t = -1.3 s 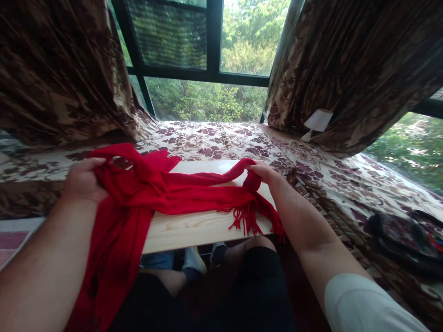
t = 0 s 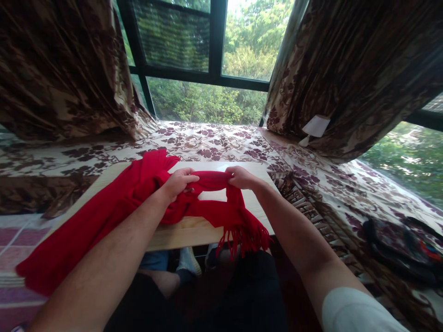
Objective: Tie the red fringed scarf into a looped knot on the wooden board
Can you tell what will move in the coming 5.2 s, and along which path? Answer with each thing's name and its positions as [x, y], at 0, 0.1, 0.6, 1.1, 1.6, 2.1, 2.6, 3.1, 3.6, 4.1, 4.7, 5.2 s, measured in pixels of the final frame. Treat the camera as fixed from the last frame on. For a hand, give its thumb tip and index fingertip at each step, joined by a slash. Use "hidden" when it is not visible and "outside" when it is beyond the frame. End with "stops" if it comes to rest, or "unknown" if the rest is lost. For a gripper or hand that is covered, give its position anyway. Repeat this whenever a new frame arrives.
red fringed scarf: [204, 196] [204, 196] [197, 196] [203, 191] [206, 194] [194, 202] [189, 195] [193, 190] [196, 193] [199, 196] [202, 208] [199, 200]
left hand: [202, 179]/[197, 178] [200, 178]/[195, 178] [195, 175]/[191, 177] [187, 170]/[183, 167] [194, 168]/[193, 166] [193, 171]/[190, 175] [181, 165]/[180, 165] [197, 168]/[191, 172] [198, 173]/[193, 175] [185, 187]/[183, 187] [175, 204]/[174, 200] [187, 176]/[188, 173]
right hand: [233, 183]/[227, 180] [235, 182]/[229, 179] [244, 181]/[240, 177] [241, 182]/[241, 178] [237, 183]/[235, 176] [203, 208]/[204, 205] [213, 193]/[216, 192] [233, 192]/[235, 189] [238, 182]/[236, 186] [252, 177]/[253, 183] [265, 183]/[263, 185] [265, 182]/[260, 182]

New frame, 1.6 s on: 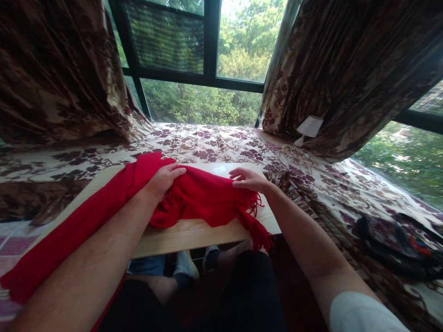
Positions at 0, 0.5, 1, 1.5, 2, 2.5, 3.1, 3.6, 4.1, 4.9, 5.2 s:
red fringed scarf: [201, 196] [189, 205] [184, 198] [188, 192] [191, 195] [194, 199] [197, 210] [194, 203] [204, 172] [204, 171] [204, 166]
left hand: [188, 170]/[187, 168] [188, 174]/[185, 177] [176, 167]/[174, 167] [192, 170]/[186, 175] [193, 175]/[188, 177] [180, 190]/[177, 190] [169, 207]/[168, 203] [181, 179]/[182, 176] [206, 183]/[201, 172] [193, 179]/[191, 168] [190, 180]/[188, 163]
right hand: [232, 184]/[230, 178] [199, 211]/[200, 208] [209, 195]/[212, 194] [228, 194]/[230, 190] [233, 183]/[232, 188] [247, 178]/[248, 184] [260, 184]/[258, 186] [260, 183]/[255, 183] [250, 198]/[250, 194] [227, 179]/[230, 176] [238, 168]/[238, 164]

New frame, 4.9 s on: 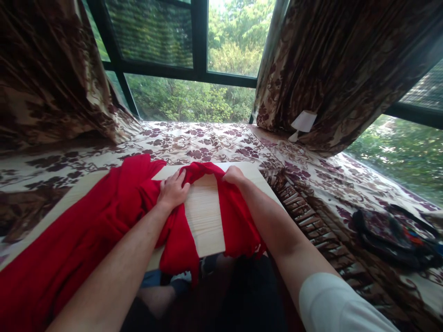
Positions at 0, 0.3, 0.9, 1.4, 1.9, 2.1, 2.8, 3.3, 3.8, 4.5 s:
red fringed scarf: [197, 172] [198, 168] [196, 177] [193, 178] [191, 192] [191, 189] [193, 183] [190, 181] [194, 162] [187, 176]
left hand: [186, 182]/[184, 169] [183, 183]/[180, 165] [185, 184]/[172, 164] [182, 183]/[176, 178] [180, 182]/[177, 179] [179, 179]/[171, 179] [180, 184]/[178, 181] [176, 185]/[177, 182] [187, 161]/[185, 154] [171, 180]/[164, 166]
right hand: [222, 180]/[225, 177] [234, 168]/[234, 164] [214, 189]/[213, 187] [230, 179]/[228, 178] [243, 196]/[240, 194] [245, 180]/[239, 176] [232, 179]/[234, 178] [218, 179]/[218, 181] [226, 175]/[224, 175] [213, 180]/[219, 173]

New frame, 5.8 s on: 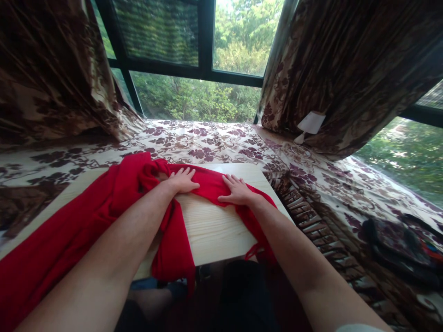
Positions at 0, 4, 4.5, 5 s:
red fringed scarf: [201, 183] [184, 170] [179, 166] [183, 174]
left hand: [200, 185]/[195, 170] [180, 173]/[179, 173] [168, 143]/[173, 143] [169, 152]/[174, 151]
right hand: [217, 200]/[221, 176] [190, 161]/[193, 161] [133, 227]/[137, 214] [139, 206]/[137, 208]

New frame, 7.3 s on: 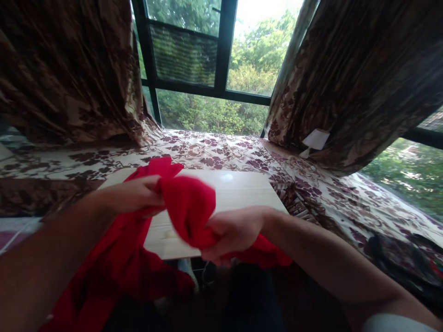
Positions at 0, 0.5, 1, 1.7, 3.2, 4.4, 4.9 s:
red fringed scarf: [188, 207] [188, 237] [215, 145] [214, 155] [220, 171] [218, 174] [214, 219]
left hand: [157, 198]/[158, 201] [85, 205]/[108, 195] [172, 170]/[170, 171] [202, 160]/[199, 160] [181, 239]/[180, 235] [187, 238]/[178, 244] unknown
right hand: [215, 260]/[223, 252] outside/[301, 294] [270, 139]/[255, 148] [229, 156]/[227, 155] [240, 240]/[242, 233] [227, 238]/[236, 236] [224, 208]/[225, 205]

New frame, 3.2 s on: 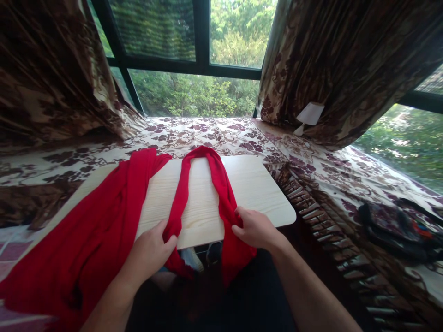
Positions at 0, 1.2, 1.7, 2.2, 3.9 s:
red fringed scarf: [208, 157] [206, 161] [206, 207] [206, 201] [197, 204]
left hand: [173, 231]/[173, 226] [179, 229]/[171, 235] unknown
right hand: [235, 225]/[236, 218] [222, 224]/[230, 221] [216, 195]/[217, 192] [201, 197]/[205, 192] [237, 210]/[231, 203]

